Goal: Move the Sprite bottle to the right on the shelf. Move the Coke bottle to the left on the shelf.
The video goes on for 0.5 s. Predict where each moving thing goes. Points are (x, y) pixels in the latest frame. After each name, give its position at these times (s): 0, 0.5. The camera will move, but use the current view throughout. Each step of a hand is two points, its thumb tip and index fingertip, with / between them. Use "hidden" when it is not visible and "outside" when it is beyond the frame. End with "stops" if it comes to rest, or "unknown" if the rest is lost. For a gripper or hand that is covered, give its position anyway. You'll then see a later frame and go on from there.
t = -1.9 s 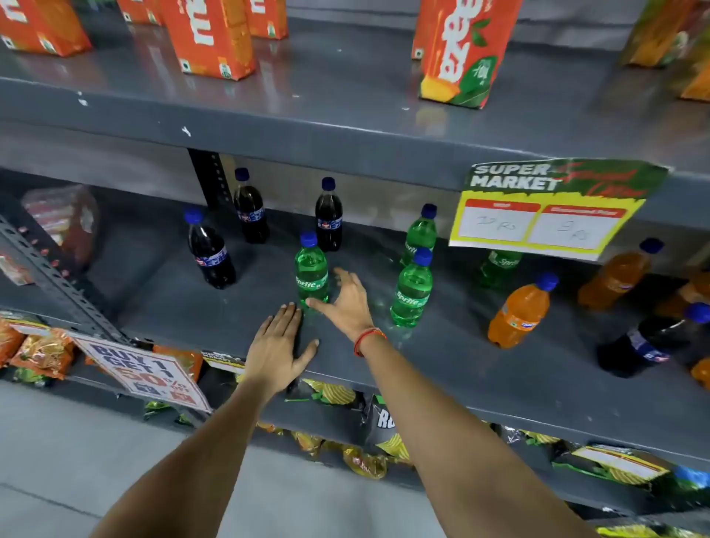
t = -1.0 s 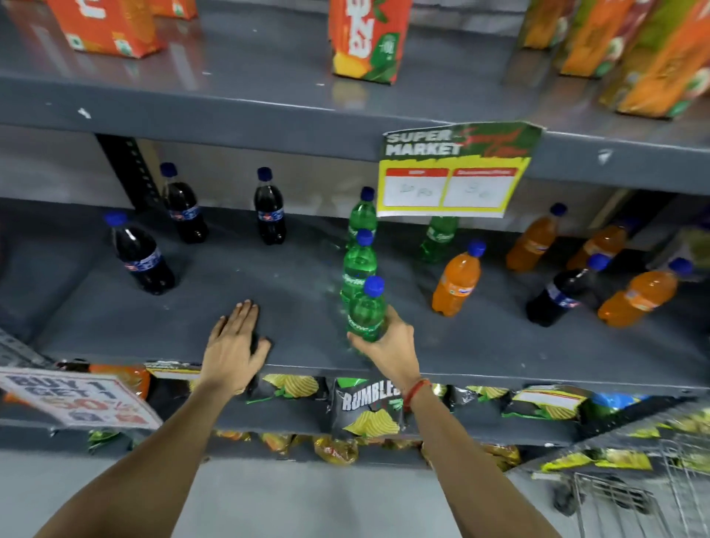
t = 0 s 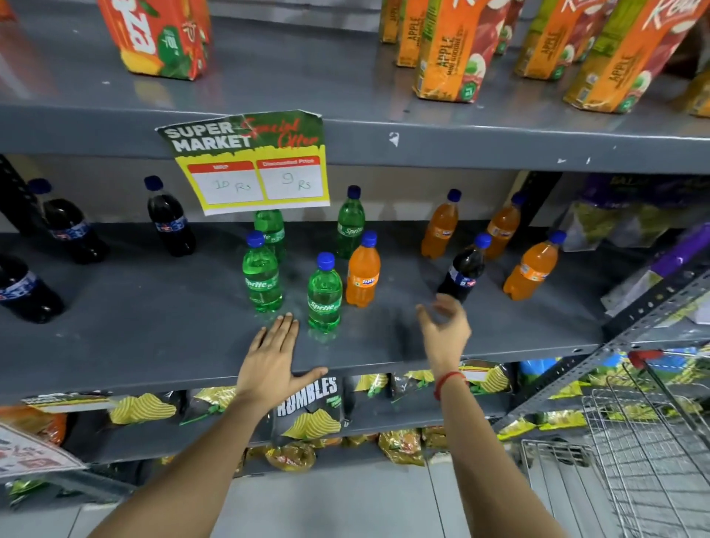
right hand: (418, 308)/(433, 299) (445, 291)/(464, 284)

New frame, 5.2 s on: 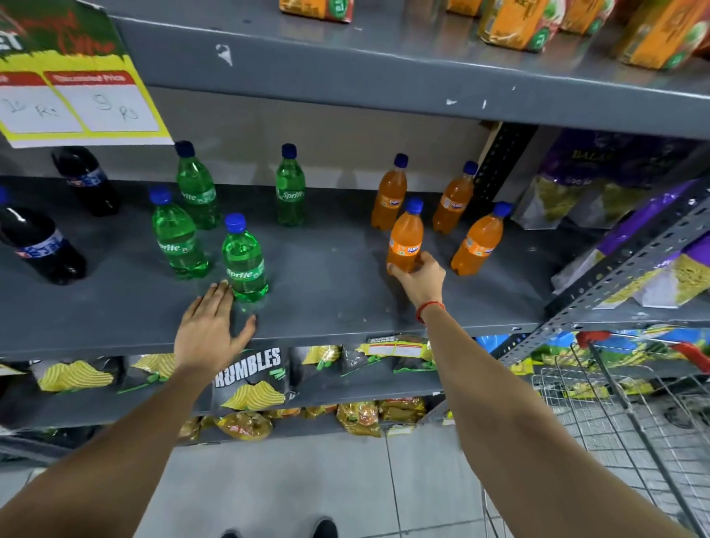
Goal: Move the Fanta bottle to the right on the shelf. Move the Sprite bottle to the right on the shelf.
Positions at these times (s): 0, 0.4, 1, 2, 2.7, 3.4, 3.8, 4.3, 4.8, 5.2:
green Sprite bottle: (244, 261) (244, 261) (244, 261) (273, 232) (288, 238) stops
left hand: (251, 318)/(223, 300) (252, 317)/(224, 303) (253, 315)/(225, 302) (251, 319)/(227, 298) (252, 316)/(228, 296) (251, 318)/(228, 298) (250, 318)/(228, 299) (251, 317)/(228, 298) (114, 317)/(100, 311) (37, 321)/(28, 312)
right hand: (389, 265)/(404, 261) (382, 267)/(412, 259) (385, 267)/(423, 264) (263, 266)/(282, 252) (276, 274)/(296, 256) (276, 274)/(294, 258) (372, 270)/(411, 273) (386, 264)/(407, 265) (186, 287)/(198, 279) (36, 289)/(90, 256)

